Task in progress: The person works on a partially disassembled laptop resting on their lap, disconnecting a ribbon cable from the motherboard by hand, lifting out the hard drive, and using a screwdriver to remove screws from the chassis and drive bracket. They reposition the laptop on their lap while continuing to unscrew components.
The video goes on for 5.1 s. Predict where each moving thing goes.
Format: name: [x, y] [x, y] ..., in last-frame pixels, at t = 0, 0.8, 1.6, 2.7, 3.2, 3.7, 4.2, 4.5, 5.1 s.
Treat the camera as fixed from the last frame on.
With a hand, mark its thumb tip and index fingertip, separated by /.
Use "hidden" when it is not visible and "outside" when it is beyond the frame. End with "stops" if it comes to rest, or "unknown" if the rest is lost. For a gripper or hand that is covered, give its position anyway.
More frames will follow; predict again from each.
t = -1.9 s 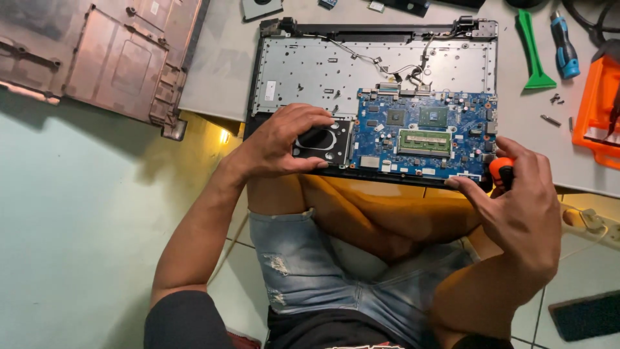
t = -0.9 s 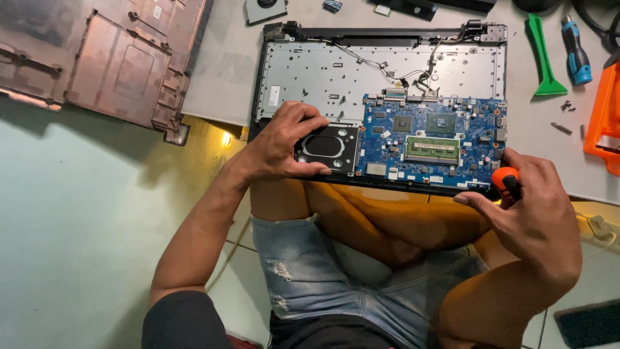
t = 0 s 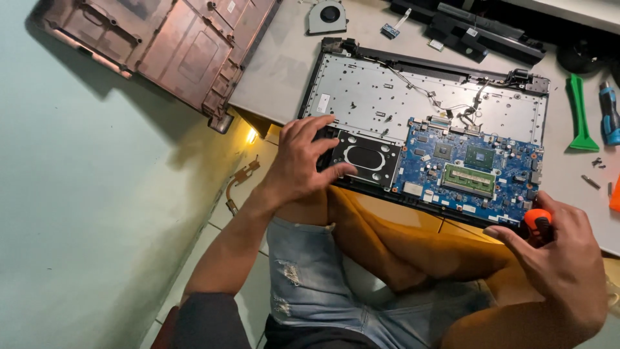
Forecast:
orange and black screwdriver: [538, 225] [536, 220] [597, 261] [528, 283] [515, 252] [486, 93] [452, 96] [459, 95] [449, 101]
small screw: hidden [349, 105] [373, 178] [425, 246] [431, 228] [425, 120] [404, 115] stops
left hand: [353, 171]/[339, 143] [348, 102]/[345, 104] [369, 185]/[369, 172] [424, 252]/[416, 238] [423, 230]/[423, 222] [397, 175]/[389, 128] [391, 160]/[390, 127] [395, 165]/[385, 130] [397, 168]/[388, 129]
right hand: [491, 233]/[540, 192] [487, 231]/[534, 190] [569, 255]/outside [520, 290]/[576, 282] [502, 273]/[568, 247] [465, 116]/[525, 64] [447, 123]/[472, 72] [455, 116]/[485, 72] [445, 128]/[472, 78]

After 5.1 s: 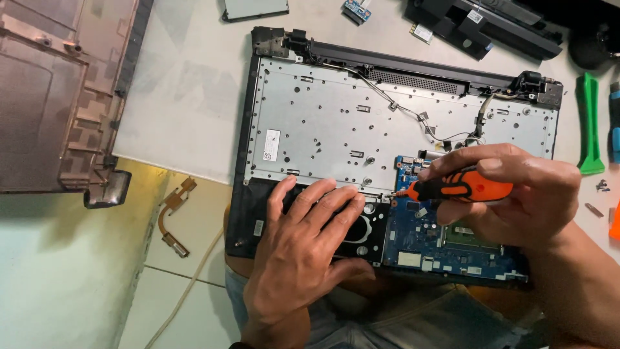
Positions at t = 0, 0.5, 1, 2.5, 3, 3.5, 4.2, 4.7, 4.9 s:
orange and black screwdriver: [453, 188] [448, 194] [437, 207] [431, 220] [424, 217] [430, 217] [422, 222] stops
small screw: [387, 197] [384, 200] [384, 205] [368, 222] stops
left hand: [379, 264]/[359, 199] [380, 265]/[360, 198] [376, 271]/[359, 200] outside outside outside outside outside outside
right hand: [445, 220]/[494, 168] [438, 226]/[474, 172] [444, 241]/[452, 192] [425, 224]/[448, 174] [413, 223]/[443, 186] [419, 224]/[454, 181] [416, 232]/[438, 186] [419, 230]/[447, 181] [412, 234]/[442, 187]

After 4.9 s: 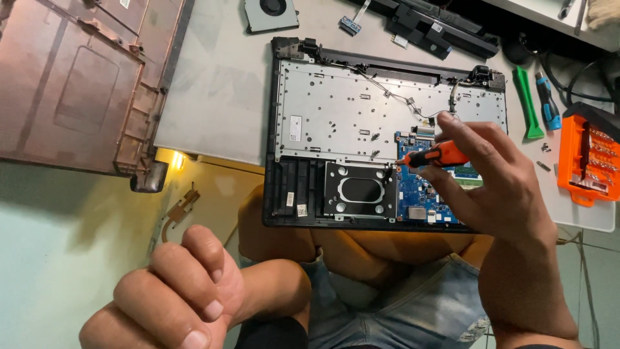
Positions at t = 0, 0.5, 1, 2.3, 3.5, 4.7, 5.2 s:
orange and black screwdriver: [434, 155] [432, 157] [435, 159] [393, 144] [505, 205] [531, 236] [546, 245]
small screw: hidden hidden hidden [343, 131] [406, 171] [423, 205] [419, 217]
left hand: [160, 335]/outside [149, 342]/outside [142, 345]/outside outside [394, 191]/[400, 173] [415, 210]/[420, 206] [417, 228]/[419, 180]
right hand: [422, 173]/[445, 121] [428, 173]/[440, 130] [424, 170]/[444, 124] [386, 158]/[405, 133] [497, 219]/[548, 202] [538, 259]/[580, 217] [528, 250]/[600, 220]

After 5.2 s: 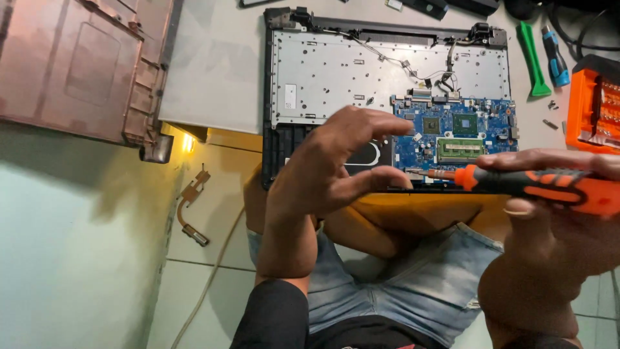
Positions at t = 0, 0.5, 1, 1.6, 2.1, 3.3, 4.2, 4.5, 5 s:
orange and black screwdriver: [528, 185] [443, 178] [433, 174] [429, 172] [427, 172] [424, 181] stops
small screw: [406, 171] [386, 183] stops
left hand: [403, 180]/[405, 134] [375, 163]/[360, 137] [380, 178]/[360, 139] stops
right hand: [511, 192]/[580, 154] [433, 192]/[469, 160] [426, 190]/[455, 154] [420, 187]/[446, 148] [431, 183]/[440, 138] [413, 200]/[424, 150] [423, 193]/[424, 149] [424, 194]/[423, 154] [413, 197]/[421, 153]

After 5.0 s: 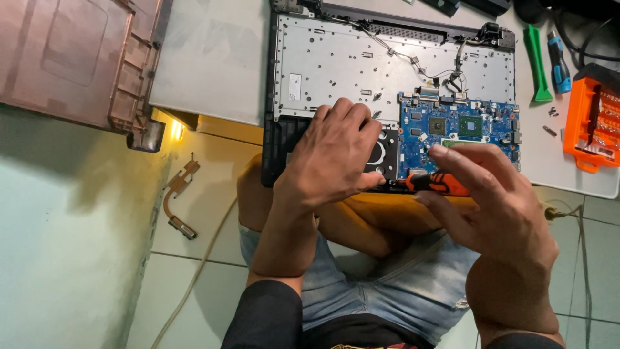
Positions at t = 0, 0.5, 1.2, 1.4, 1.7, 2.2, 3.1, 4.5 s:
orange and black screwdriver: [438, 182] [438, 182] [437, 181] [435, 187] [436, 183] [436, 185] [436, 186] [382, 104]
left hand: [384, 177]/[371, 136] [385, 178]/[372, 136] [385, 178]/[371, 136] [384, 177]/[371, 137] [384, 178]/[371, 137] [385, 177]/[372, 135] [384, 178]/[371, 136] [318, 133]/[307, 114]
right hand: [424, 197]/[438, 151] [420, 195]/[444, 144] [430, 199]/[441, 151] [423, 207]/[440, 155] [422, 203]/[445, 150] [431, 194]/[448, 153] [433, 199]/[447, 153] [376, 121]/[391, 96]

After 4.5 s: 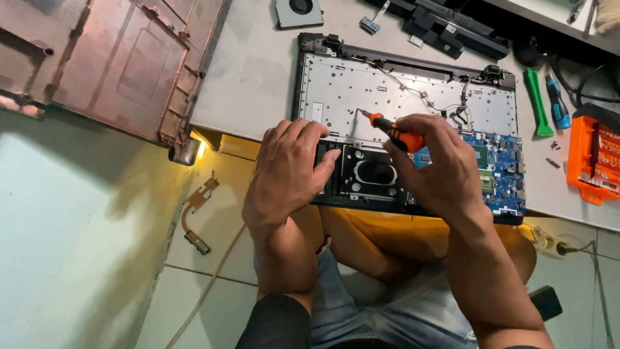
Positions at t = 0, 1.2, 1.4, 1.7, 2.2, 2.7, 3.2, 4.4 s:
orange and black screwdriver: [394, 132] [465, 178] [474, 184] [477, 185] [476, 171] [476, 161] [476, 171] [416, 122]
small screw: [357, 110] [389, 155] [393, 158] [391, 161] [394, 163] [394, 158] [391, 154] [363, 137]
left hand: [336, 155]/[327, 138] [390, 159]/[387, 154] [395, 164]/[387, 162] [392, 165]/[388, 162] [392, 168]/[395, 157] [393, 157]/[398, 151] [390, 157]/[391, 151] [357, 166]/[345, 121]
right hand: [389, 146]/[403, 125] [467, 196]/[499, 170] [475, 198]/[510, 172] [479, 200]/[509, 174] [489, 173]/[508, 153] [499, 160]/[505, 145] [485, 180]/[530, 141] [414, 134]/[448, 100]

